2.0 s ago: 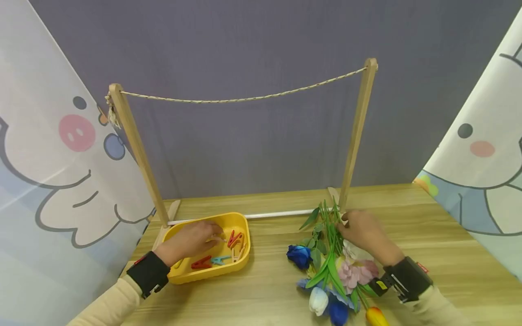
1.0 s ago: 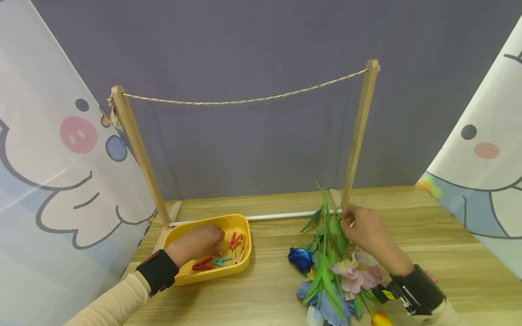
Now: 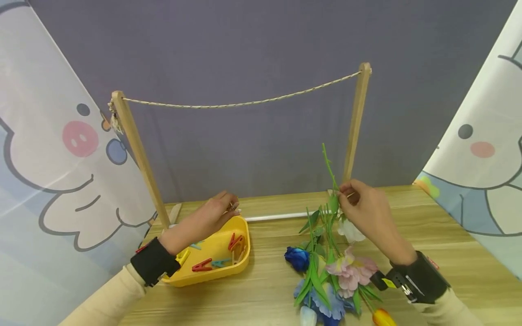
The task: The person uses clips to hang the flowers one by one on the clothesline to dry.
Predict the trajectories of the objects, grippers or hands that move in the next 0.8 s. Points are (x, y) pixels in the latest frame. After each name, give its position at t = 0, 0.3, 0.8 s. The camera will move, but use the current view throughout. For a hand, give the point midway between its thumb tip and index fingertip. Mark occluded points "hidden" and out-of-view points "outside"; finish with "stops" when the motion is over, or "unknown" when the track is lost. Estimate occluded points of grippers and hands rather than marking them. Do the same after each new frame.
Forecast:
white flower with green stem: (339, 210) (337, 201) (332, 179)
pale pink clip: (236, 209) (255, 186) (287, 147)
left hand: (235, 215) (255, 189) (288, 145)
right hand: (342, 195) (340, 189) (336, 169)

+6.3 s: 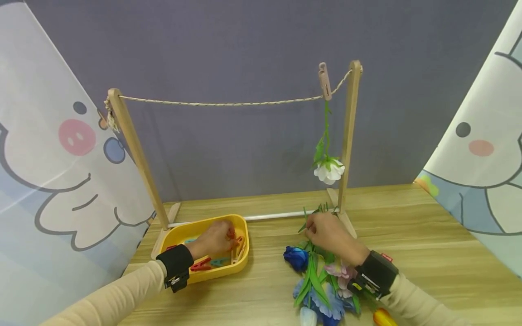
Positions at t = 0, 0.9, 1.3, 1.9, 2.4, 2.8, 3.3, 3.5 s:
red clip: (232, 235) (226, 235) (227, 236) (227, 238) (242, 208) (253, 182) (270, 167) (278, 158)
pale blue tulip: (311, 276) (312, 273) (312, 274) (306, 263) (302, 247) (301, 222) (305, 198) (305, 186)
left hand: (230, 246) (224, 246) (223, 245) (232, 236) (242, 206) (251, 180) (269, 163) (278, 152)
right hand: (308, 235) (301, 232) (300, 231) (295, 225) (290, 207) (294, 191) (300, 171) (302, 161)

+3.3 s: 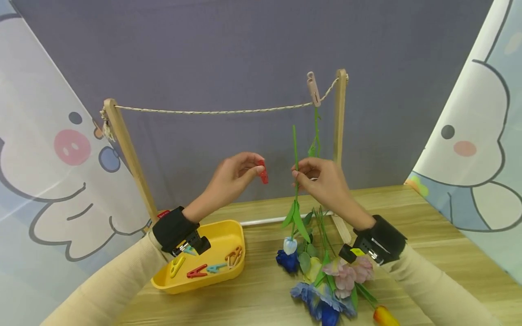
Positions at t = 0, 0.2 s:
red clip: (263, 171) (270, 162)
pale blue tulip: (296, 199) (296, 188)
left hand: (262, 167) (270, 156)

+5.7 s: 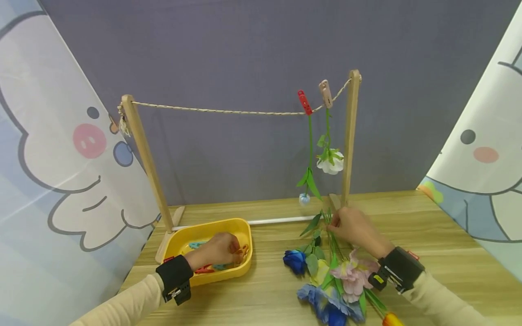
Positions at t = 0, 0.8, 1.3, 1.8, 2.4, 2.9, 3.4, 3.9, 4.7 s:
orange clip: (243, 250) (238, 250) (237, 250) (240, 246) (240, 247) (238, 248) (240, 249) (238, 237) (234, 183)
dark blue tulip: (337, 285) (337, 277) (340, 271) (341, 272) (341, 272) (341, 272) (341, 271) (335, 264) (326, 248)
left hand: (238, 262) (232, 261) (230, 261) (233, 257) (230, 261) (227, 256) (232, 260) (229, 248) (230, 185)
right hand: (332, 234) (335, 238) (336, 229) (333, 228) (334, 227) (333, 228) (328, 226) (317, 222) (308, 209)

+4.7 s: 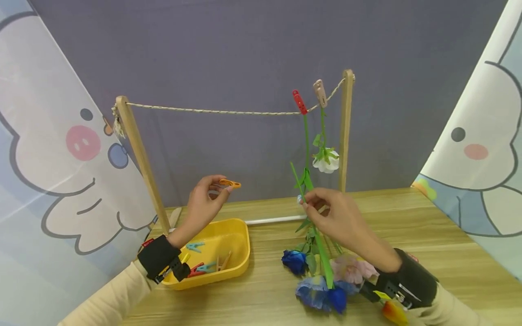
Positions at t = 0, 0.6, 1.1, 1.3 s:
orange clip: (230, 184) (242, 151) (264, 125) (268, 115)
dark blue tulip: (321, 247) (304, 215) (293, 189) (291, 186)
left hand: (226, 186) (238, 151) (262, 120) (268, 106)
right hand: (304, 208) (296, 183) (290, 163) (288, 158)

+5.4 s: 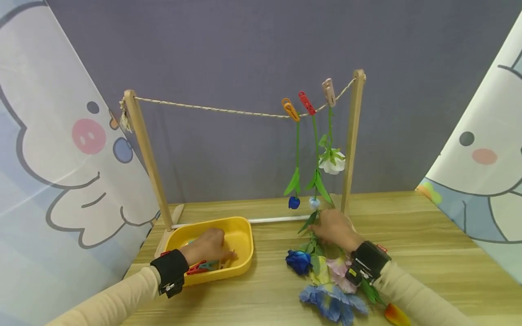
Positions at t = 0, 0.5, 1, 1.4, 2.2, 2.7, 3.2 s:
beige clip: (228, 258) (226, 259) (225, 257) (228, 248) (242, 206) (253, 171) (269, 119)
blue rose: (303, 256) (311, 251) (314, 252) (313, 230) (293, 222) (284, 207) (283, 189)
left hand: (225, 262) (222, 263) (221, 265) (223, 259) (242, 208) (252, 170) (266, 112)
right hand: (318, 237) (330, 231) (329, 229) (326, 218) (294, 203) (282, 185) (278, 168)

